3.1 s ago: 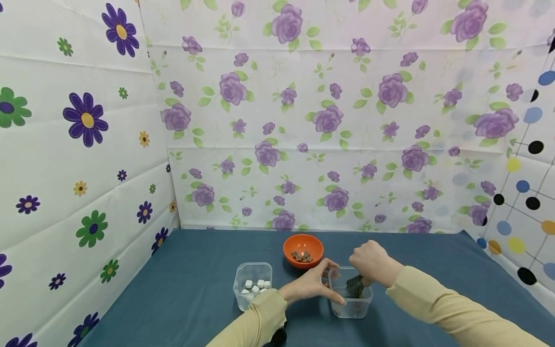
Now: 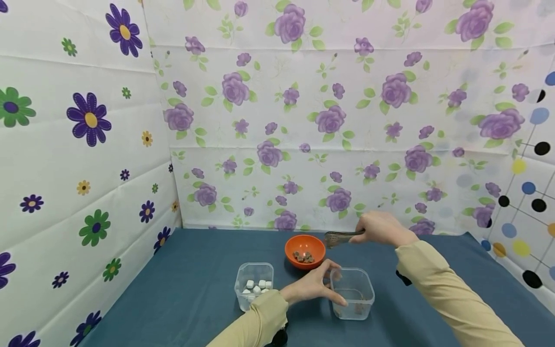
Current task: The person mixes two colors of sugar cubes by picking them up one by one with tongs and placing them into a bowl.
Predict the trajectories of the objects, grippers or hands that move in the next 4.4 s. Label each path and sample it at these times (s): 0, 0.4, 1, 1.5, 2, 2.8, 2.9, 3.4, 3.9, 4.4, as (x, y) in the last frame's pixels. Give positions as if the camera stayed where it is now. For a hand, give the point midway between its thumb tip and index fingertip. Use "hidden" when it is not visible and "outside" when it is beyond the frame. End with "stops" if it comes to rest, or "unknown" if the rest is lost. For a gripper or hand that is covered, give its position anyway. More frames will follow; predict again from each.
metal tongs: (345, 237) (336, 239) (335, 242) (345, 238) (362, 239) (371, 250) (372, 251) (369, 264) (365, 276) (363, 284)
right hand: (355, 241) (346, 241) (342, 247) (352, 245) (370, 247) (379, 256) (382, 257) (381, 262) (372, 272) (370, 281)

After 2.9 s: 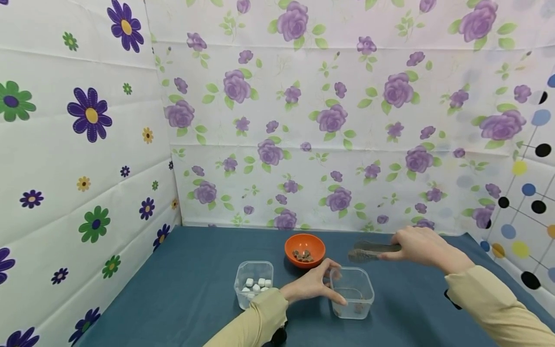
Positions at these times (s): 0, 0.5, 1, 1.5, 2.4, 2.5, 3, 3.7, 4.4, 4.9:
metal tongs: (373, 251) (370, 264) (365, 275) (363, 283) (361, 287) (361, 287) (361, 288) (364, 277) (372, 261) (371, 250)
brown sugar cube: hidden hidden hidden hidden hidden hidden hidden (353, 294) (355, 272) (354, 260)
right hand: (383, 257) (382, 261) (372, 271) (370, 280) (365, 284) (366, 283) (366, 283) (374, 276) (384, 262) (382, 253)

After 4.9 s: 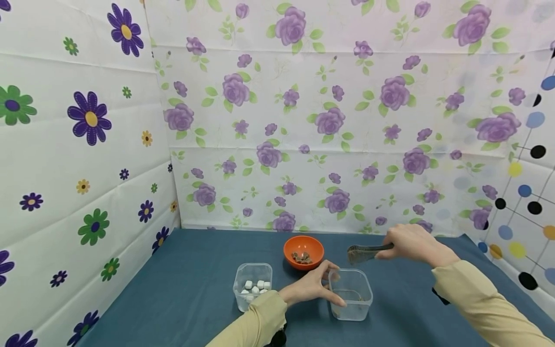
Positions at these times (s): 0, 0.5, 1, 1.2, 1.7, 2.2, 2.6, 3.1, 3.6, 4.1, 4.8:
metal tongs: (369, 252) (355, 247) (345, 241) (338, 240) (333, 243) (335, 244) (349, 244) (364, 247) (371, 254) (367, 272) (359, 286)
brown sugar cube: (352, 261) (339, 254) (329, 249) (322, 248) (318, 251) hidden hidden hidden hidden hidden hidden
right hand: (380, 254) (367, 251) (355, 246) (348, 245) (343, 247) (344, 248) (359, 248) (372, 252) (375, 258) (372, 270) (364, 286)

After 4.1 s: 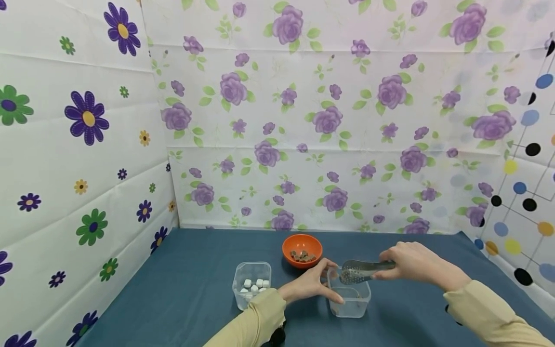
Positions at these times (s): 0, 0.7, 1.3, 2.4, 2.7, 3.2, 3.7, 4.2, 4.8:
metal tongs: (365, 270) (357, 284) (354, 286) (353, 288) (355, 287) (360, 284) (364, 279) (367, 265) (369, 252)
brown sugar cube: hidden hidden hidden hidden hidden (340, 294) (343, 287) (346, 270) (348, 255)
right hand: (370, 267) (362, 283) (360, 286) (361, 286) (363, 285) (372, 281) (378, 280) (384, 269) (383, 257)

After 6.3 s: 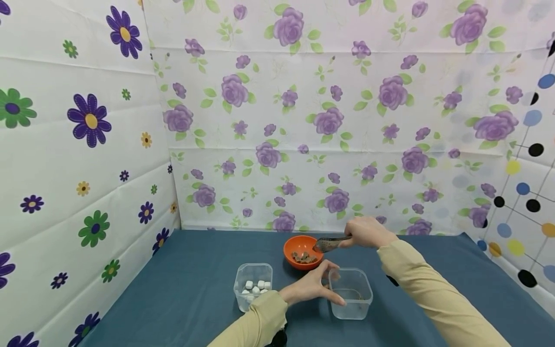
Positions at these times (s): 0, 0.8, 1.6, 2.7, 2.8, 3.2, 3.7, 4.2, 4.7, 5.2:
metal tongs: (334, 243) (344, 242) (364, 245) (365, 276) (364, 278) (362, 285) (360, 287) (361, 287) (365, 279) (370, 269)
brown sugar cube: hidden hidden hidden hidden hidden hidden hidden hidden (351, 291) (351, 276)
right hand: (343, 242) (352, 242) (375, 246) (372, 271) (371, 273) (364, 279) (363, 279) (365, 280) (375, 279) (377, 272)

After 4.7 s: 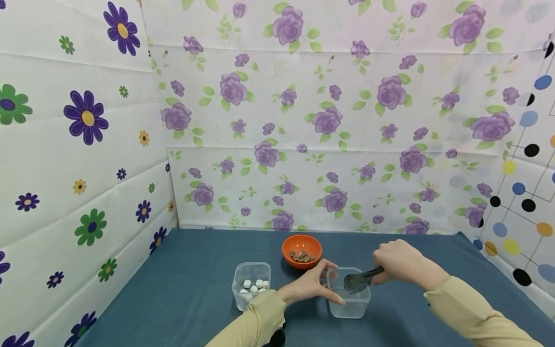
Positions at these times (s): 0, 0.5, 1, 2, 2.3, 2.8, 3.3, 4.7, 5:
metal tongs: (363, 279) (368, 268) (365, 253) (333, 239) (330, 240) (337, 237) (353, 240) (356, 244) (350, 246)
brown sugar cube: (349, 290) (349, 275) (345, 257) (317, 246) (314, 257) stops
left hand: (335, 277) (334, 278) (334, 278) (334, 277) (334, 277) (334, 277) (335, 279) (313, 262) (294, 250)
right hand: (373, 278) (375, 271) (369, 258) (343, 243) (338, 245) (342, 245) (355, 248) (358, 255) (352, 257)

